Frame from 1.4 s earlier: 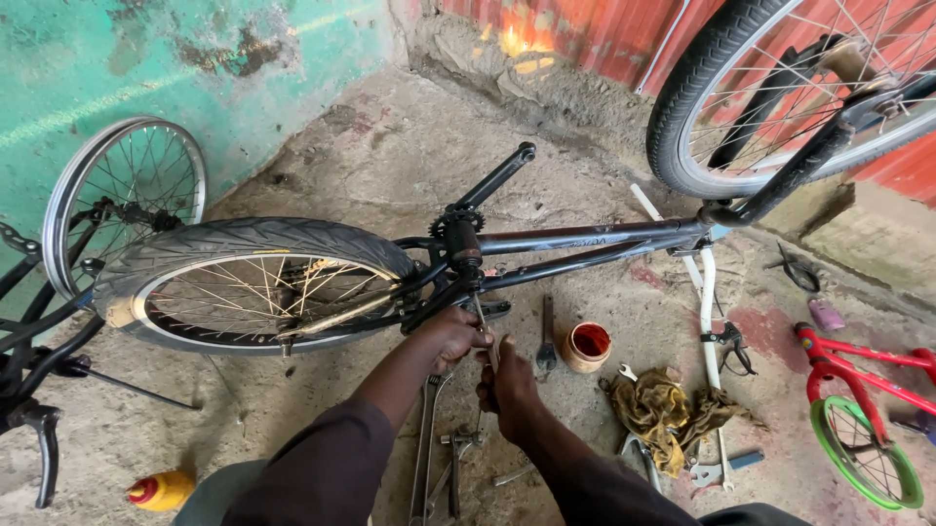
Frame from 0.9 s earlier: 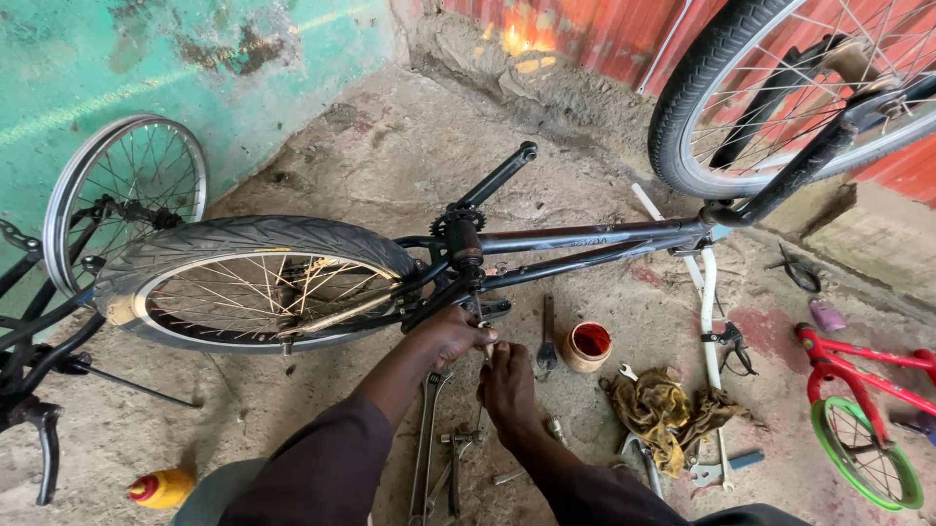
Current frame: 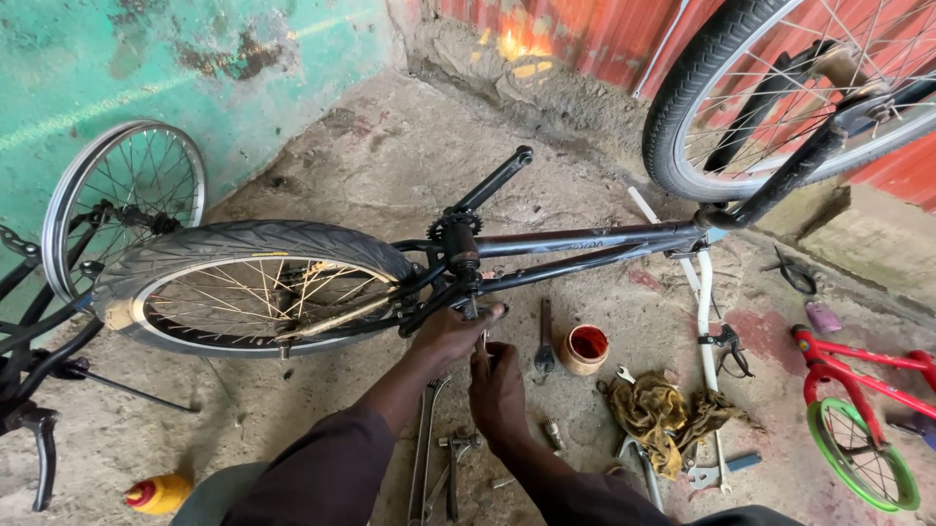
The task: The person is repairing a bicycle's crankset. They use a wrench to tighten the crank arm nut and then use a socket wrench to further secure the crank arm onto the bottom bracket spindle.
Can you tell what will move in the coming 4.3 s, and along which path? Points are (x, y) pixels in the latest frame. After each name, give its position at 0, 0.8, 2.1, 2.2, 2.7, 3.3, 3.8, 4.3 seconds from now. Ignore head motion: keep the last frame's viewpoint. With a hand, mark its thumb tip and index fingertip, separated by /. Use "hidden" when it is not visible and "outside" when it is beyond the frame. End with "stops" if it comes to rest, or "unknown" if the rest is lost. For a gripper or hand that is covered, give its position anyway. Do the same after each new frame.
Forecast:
left hand: (504, 312)/(459, 344) (488, 311)/(468, 335) (478, 333)/(485, 333) (483, 336)/(481, 337) (482, 335)/(480, 343) (486, 340)/(474, 350) (489, 325)/(481, 349) (487, 340)/(474, 346)
right hand: (479, 350)/(487, 354) (489, 367)/(495, 353) (492, 347)/(474, 367) (475, 354)/(483, 360) (497, 355)/(478, 358) (496, 351)/(475, 374) (492, 356)/(474, 361) (485, 359)/(480, 365)

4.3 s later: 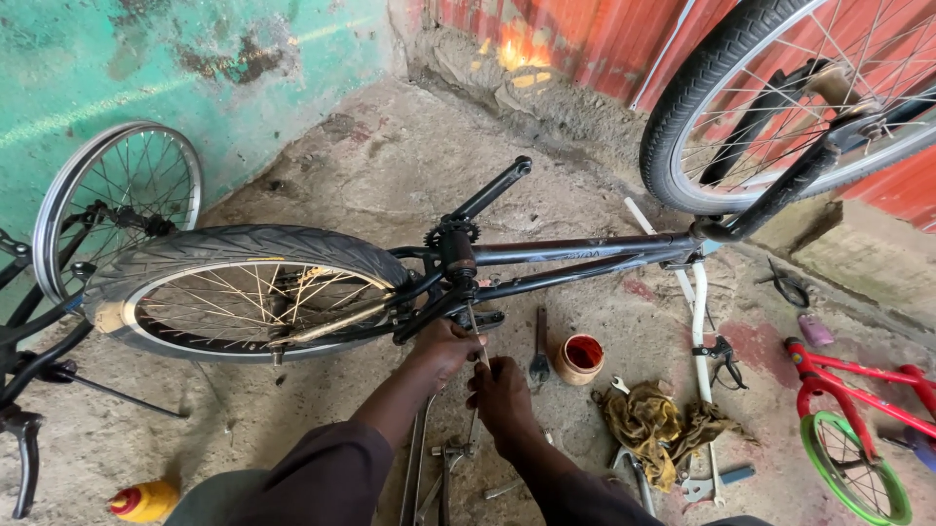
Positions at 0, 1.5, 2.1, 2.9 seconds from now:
right hand: (483, 364)/(478, 370) (492, 363)/(483, 363) (483, 368)/(491, 352) (479, 359)/(486, 368)

